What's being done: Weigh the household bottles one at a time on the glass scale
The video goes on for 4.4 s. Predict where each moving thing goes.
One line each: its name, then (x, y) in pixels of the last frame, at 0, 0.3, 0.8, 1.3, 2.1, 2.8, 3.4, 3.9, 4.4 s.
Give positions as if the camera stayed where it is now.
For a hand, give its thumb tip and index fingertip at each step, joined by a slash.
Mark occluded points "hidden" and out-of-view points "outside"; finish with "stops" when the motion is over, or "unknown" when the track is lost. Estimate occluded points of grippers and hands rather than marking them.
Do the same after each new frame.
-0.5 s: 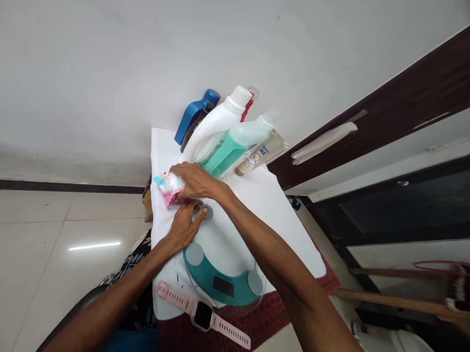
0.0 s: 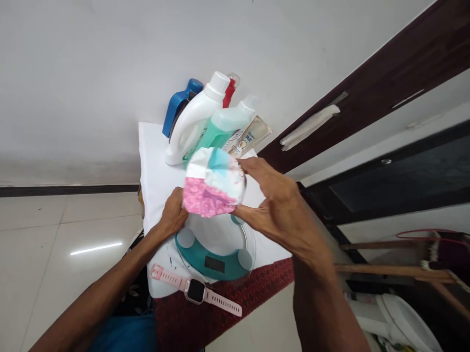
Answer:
pink wet wipes pack: (214, 182) (220, 224) (228, 224) (219, 220) (273, 230) (313, 238) stops
beige conditioner tube: (249, 138) (249, 138) (249, 138) (249, 138) (249, 138) (248, 137) (290, 169) (258, 200) (330, 193)
left hand: (192, 198)/(192, 198) (193, 195)/(193, 197) (193, 195)/(193, 196) (195, 193)/(192, 194) (198, 193)/(194, 193) (198, 193)/(195, 194) (197, 194)/(195, 195) (197, 195)/(194, 195) (240, 221)/(223, 184)
right hand: (216, 198)/(214, 169) (222, 228)/(215, 215) (327, 207)/(330, 203) (218, 243)/(225, 198) unknown

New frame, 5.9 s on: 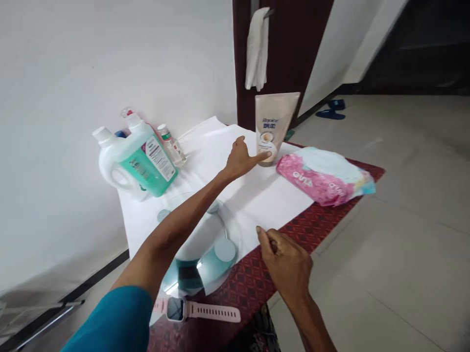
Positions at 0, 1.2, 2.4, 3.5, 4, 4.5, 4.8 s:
large green disinfectant bottle: (147, 159) (143, 156) (159, 205) (273, 142) stops
large white detergent bottle: (116, 163) (116, 163) (116, 163) (116, 163) (116, 163) (126, 163) (124, 168)
left hand: (272, 155)/(247, 136) (136, 158)/(130, 175) (82, 246)/(101, 230) (270, 131)/(238, 152) (223, 150)/(217, 154) (119, 171)/(114, 176) (117, 168)/(118, 179)

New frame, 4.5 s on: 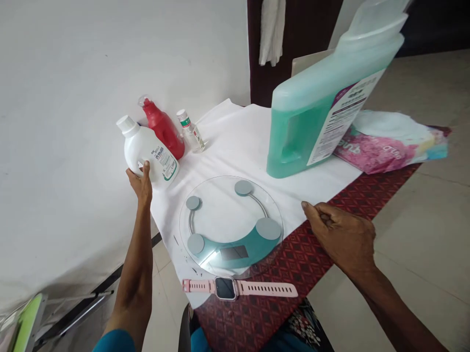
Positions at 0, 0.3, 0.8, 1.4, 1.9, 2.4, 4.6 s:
large white detergent bottle: (148, 154) (147, 158) (115, 196) (191, 182) (196, 178) (199, 181) (269, 86)
left hand: (145, 161)/(139, 167) (142, 158)/(143, 170) (103, 208)/(105, 223) (186, 198)/(179, 218) (136, 220)/(155, 218) (184, 210)/(186, 213) unknown
right hand: (303, 202)/(317, 225) (301, 199)/(319, 225) (303, 204)/(319, 224) (306, 203)/(320, 224) (309, 203)/(327, 228) (311, 203)/(329, 228) (311, 200)/(324, 226)

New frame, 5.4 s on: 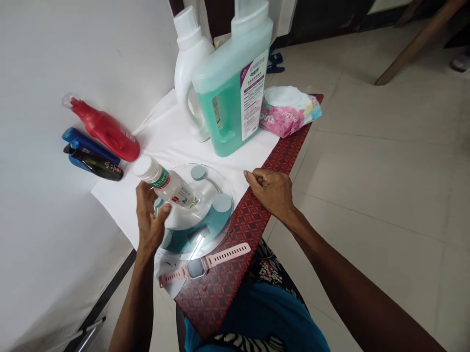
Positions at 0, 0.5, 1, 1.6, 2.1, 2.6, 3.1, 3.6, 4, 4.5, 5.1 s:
small clear bottle with white cap: (167, 184) (169, 182) (147, 159) (174, 93) stops
red detergent bottle: (105, 129) (105, 129) (105, 129) (105, 129) (105, 129) (109, 131) (113, 144) (116, 165) (142, 185) (144, 184) (144, 180)
left hand: (170, 202)/(158, 180) (165, 215)/(142, 200) (178, 178)/(162, 174) (189, 113)/(178, 113) (188, 123)/(171, 111) (112, 128)/(111, 139) (107, 143)/(113, 158) (105, 176)/(110, 201) (143, 203)/(137, 229) (106, 228)/(121, 230) (140, 195)/(136, 224)

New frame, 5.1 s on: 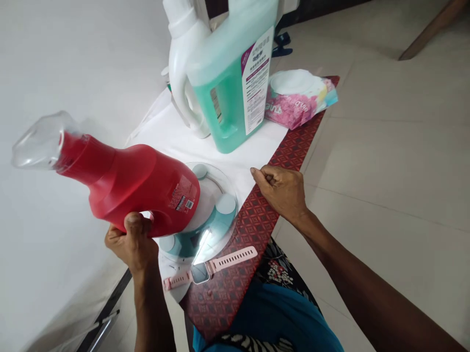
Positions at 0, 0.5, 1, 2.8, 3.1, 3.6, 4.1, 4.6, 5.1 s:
red detergent bottle: (140, 186) (144, 123) (153, 98) (146, 91) stops
dark pump bottle: hidden hidden hidden (112, 176) (164, 184) (166, 184) (166, 180) (172, 123) (171, 122)
left hand: (133, 204)/(132, 233) (133, 117)/(136, 144) (149, 92)/(155, 113) (135, 184)/(126, 181) (180, 197)/(165, 191) (128, 211)/(134, 197) (186, 194)/(169, 185) (185, 132)/(171, 132) (152, 142)/(134, 141)

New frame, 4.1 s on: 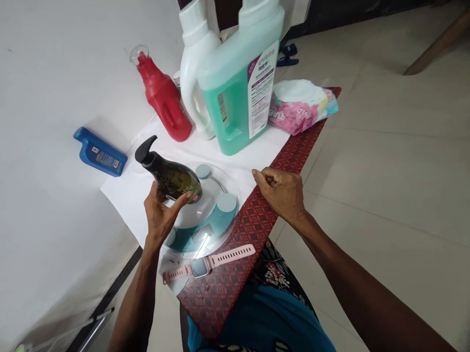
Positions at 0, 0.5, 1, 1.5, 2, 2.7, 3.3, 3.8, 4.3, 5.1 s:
dark pump bottle: (172, 175) (180, 123) stops
blue plastic bottle: (100, 153) (100, 153) (100, 153) (101, 154) (101, 159) (161, 183) (171, 179) (173, 179) (248, 122) (262, 112)
left hand: (190, 190)/(174, 180) (192, 132)/(179, 131) (160, 140)/(143, 138) (98, 156)/(89, 159) (104, 161)/(97, 164) (161, 202)/(147, 196) (123, 212)/(131, 190) (173, 196)/(155, 185) (253, 137)/(228, 129) (221, 133)/(201, 125)
right hand: (254, 171)/(270, 189) (258, 169)/(270, 187) (251, 173)/(265, 190) (245, 171)/(260, 188) (246, 170)/(259, 187) (252, 173)/(266, 189) (254, 172)/(271, 190) (257, 168)/(273, 187) (275, 159)/(278, 155) (257, 167)/(263, 154)

